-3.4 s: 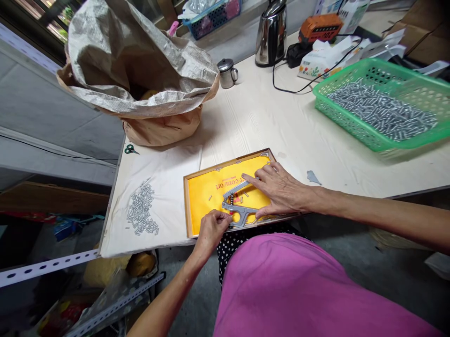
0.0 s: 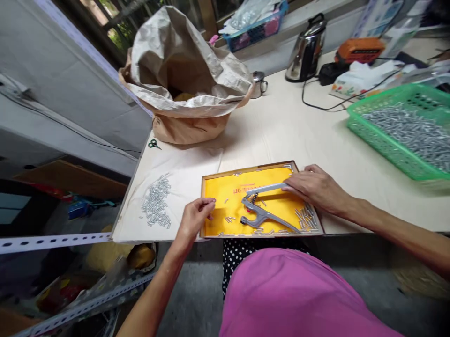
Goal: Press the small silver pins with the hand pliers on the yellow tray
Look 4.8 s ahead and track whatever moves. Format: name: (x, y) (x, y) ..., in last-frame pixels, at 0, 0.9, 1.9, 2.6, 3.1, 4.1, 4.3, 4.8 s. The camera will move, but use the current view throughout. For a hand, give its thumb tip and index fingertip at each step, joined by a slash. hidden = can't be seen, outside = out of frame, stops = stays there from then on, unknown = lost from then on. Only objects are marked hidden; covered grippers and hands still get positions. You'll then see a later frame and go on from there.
grey metal hand pliers: (263, 209) (261, 209) (259, 208) (255, 209) (259, 208) (269, 198) (267, 197) (266, 210)
small silver pin: (214, 201) (246, 217) (246, 219) hidden hidden hidden hidden hidden
left hand: (214, 203)/(214, 202) (245, 217)/(244, 219) (243, 220)/(244, 223) (237, 209)/(236, 210) (251, 205)/(256, 192) (275, 214)/(277, 209) (223, 196)/(224, 194) (162, 207)/(164, 209)
right hand: (285, 189)/(289, 191) (277, 187)/(280, 187) (273, 223)/(265, 184) (272, 219)/(262, 191) (267, 211)/(263, 192) (286, 182)/(287, 180) (291, 181)/(294, 180) (284, 192)/(287, 191)

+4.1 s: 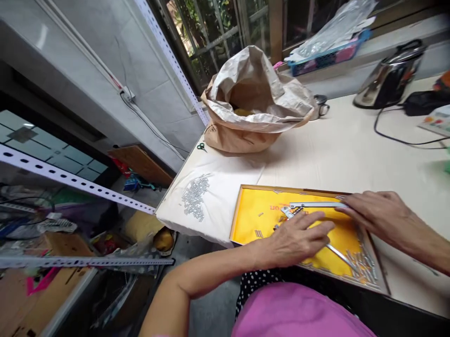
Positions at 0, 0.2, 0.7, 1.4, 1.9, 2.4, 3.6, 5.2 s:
grey metal hand pliers: (313, 223) (310, 221) (306, 234) (296, 228) (297, 229) (295, 231) (289, 223) (300, 235)
left hand: (319, 242)/(321, 238) (261, 205)/(261, 204) (199, 199)/(200, 201) (274, 233)/(274, 234) (274, 235)/(273, 236) (273, 238)/(272, 242) (285, 226)/(288, 214) (200, 197)/(200, 200)
right hand: (340, 212)/(340, 210) (348, 212)/(350, 213) (334, 222)/(339, 223) (318, 211)/(326, 215) (318, 212)/(321, 213) (308, 240)/(307, 209) (297, 223)/(294, 221) (332, 224)/(331, 225)

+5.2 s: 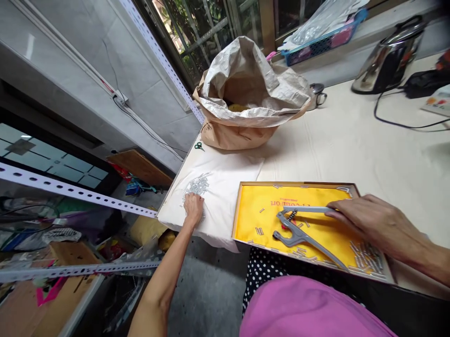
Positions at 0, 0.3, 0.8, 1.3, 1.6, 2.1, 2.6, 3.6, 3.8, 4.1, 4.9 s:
grey metal hand pliers: (302, 229) (301, 227) (299, 223) (301, 222) (300, 222) (302, 226) (301, 227) (291, 214) (292, 213) (305, 214) (309, 232)
small silver pin: hidden hidden (231, 196) (279, 227) (278, 228) (279, 230) (279, 230) hidden hidden hidden hidden
left hand: (200, 198)/(200, 200) (200, 197)/(200, 199) (231, 200)/(230, 198) (281, 226)/(276, 229) (280, 229)/(276, 231) (279, 230)/(277, 231) (277, 231)/(277, 232) (288, 218)/(285, 209) (288, 217)/(288, 206) (302, 228)/(304, 224) (203, 190)/(204, 192)

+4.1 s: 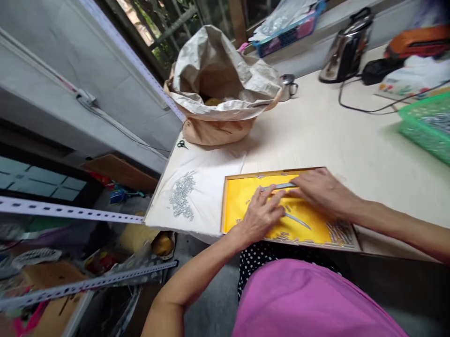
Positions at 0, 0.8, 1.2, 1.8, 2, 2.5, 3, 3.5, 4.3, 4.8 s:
grey metal hand pliers: (283, 200) (288, 216) (281, 215) (277, 210) (277, 209) (278, 210) (277, 213) (277, 213) (273, 205) (281, 198)
small silver pin: hidden hidden hidden (253, 212) (260, 217) (261, 221) (261, 223) (261, 222) hidden hidden
left hand: (281, 214)/(282, 210) (188, 190)/(190, 192) (190, 188)/(191, 190) (254, 213)/(251, 214) (263, 219)/(258, 221) (264, 222)/(259, 223) (264, 223)/(260, 224) (260, 221)/(258, 223) (273, 210)/(270, 198) (279, 211)/(284, 206)
right hand: (290, 192)/(293, 188) (310, 196)/(311, 197) (299, 194)/(303, 195) (290, 189)/(297, 189) (291, 188)/(297, 189) (291, 191)/(292, 188) (287, 232)/(283, 188) (293, 224)/(286, 194) (282, 204)/(278, 204) (290, 203)/(291, 185)

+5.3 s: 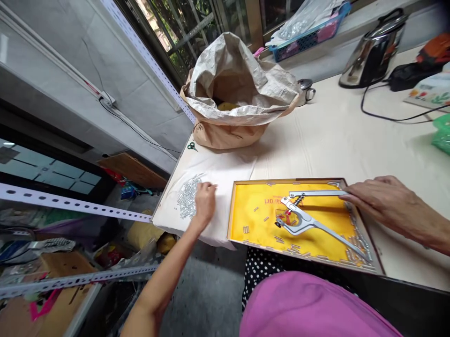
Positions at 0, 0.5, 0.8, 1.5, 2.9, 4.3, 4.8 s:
grey metal hand pliers: (308, 215) (302, 218) (301, 215) (291, 220) (286, 222) (297, 212) (297, 221)
left hand: (215, 189)/(218, 187) (201, 193)/(202, 194) (200, 192)/(200, 194) (271, 223)/(267, 225) (268, 228)/(267, 231) (308, 234)/(311, 237) (200, 187)/(204, 186)
right hand: (346, 200)/(345, 202) (334, 201)/(342, 206) (334, 198)/(340, 203) (311, 199)/(318, 202) (298, 232)/(294, 200) (320, 196)/(322, 194) unknown

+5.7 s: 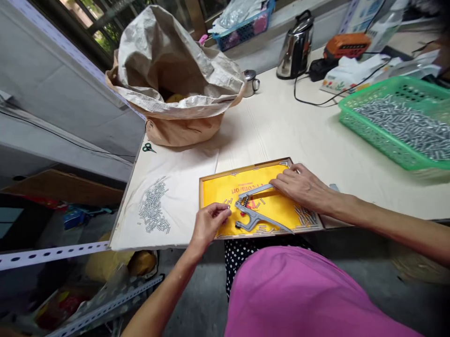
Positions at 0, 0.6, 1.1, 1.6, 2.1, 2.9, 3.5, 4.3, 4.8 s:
small silver pin: (230, 209) (239, 217) (239, 219) (239, 219) (239, 220) hidden hidden hidden hidden
left hand: (231, 211)/(229, 210) (241, 217)/(238, 220) (241, 220)/(238, 222) (238, 220)/(237, 223) (239, 220)/(237, 223) (243, 219)/(235, 198) (253, 207)/(251, 195) (261, 219)/(263, 209) (164, 193)/(168, 197)
right hand: (279, 184)/(277, 189) (273, 181)/(269, 184) (269, 185)/(261, 183) (266, 184)/(257, 182) (260, 220)/(253, 182) (266, 216)/(254, 193) (257, 202)/(261, 199) (275, 179)/(278, 184) unknown

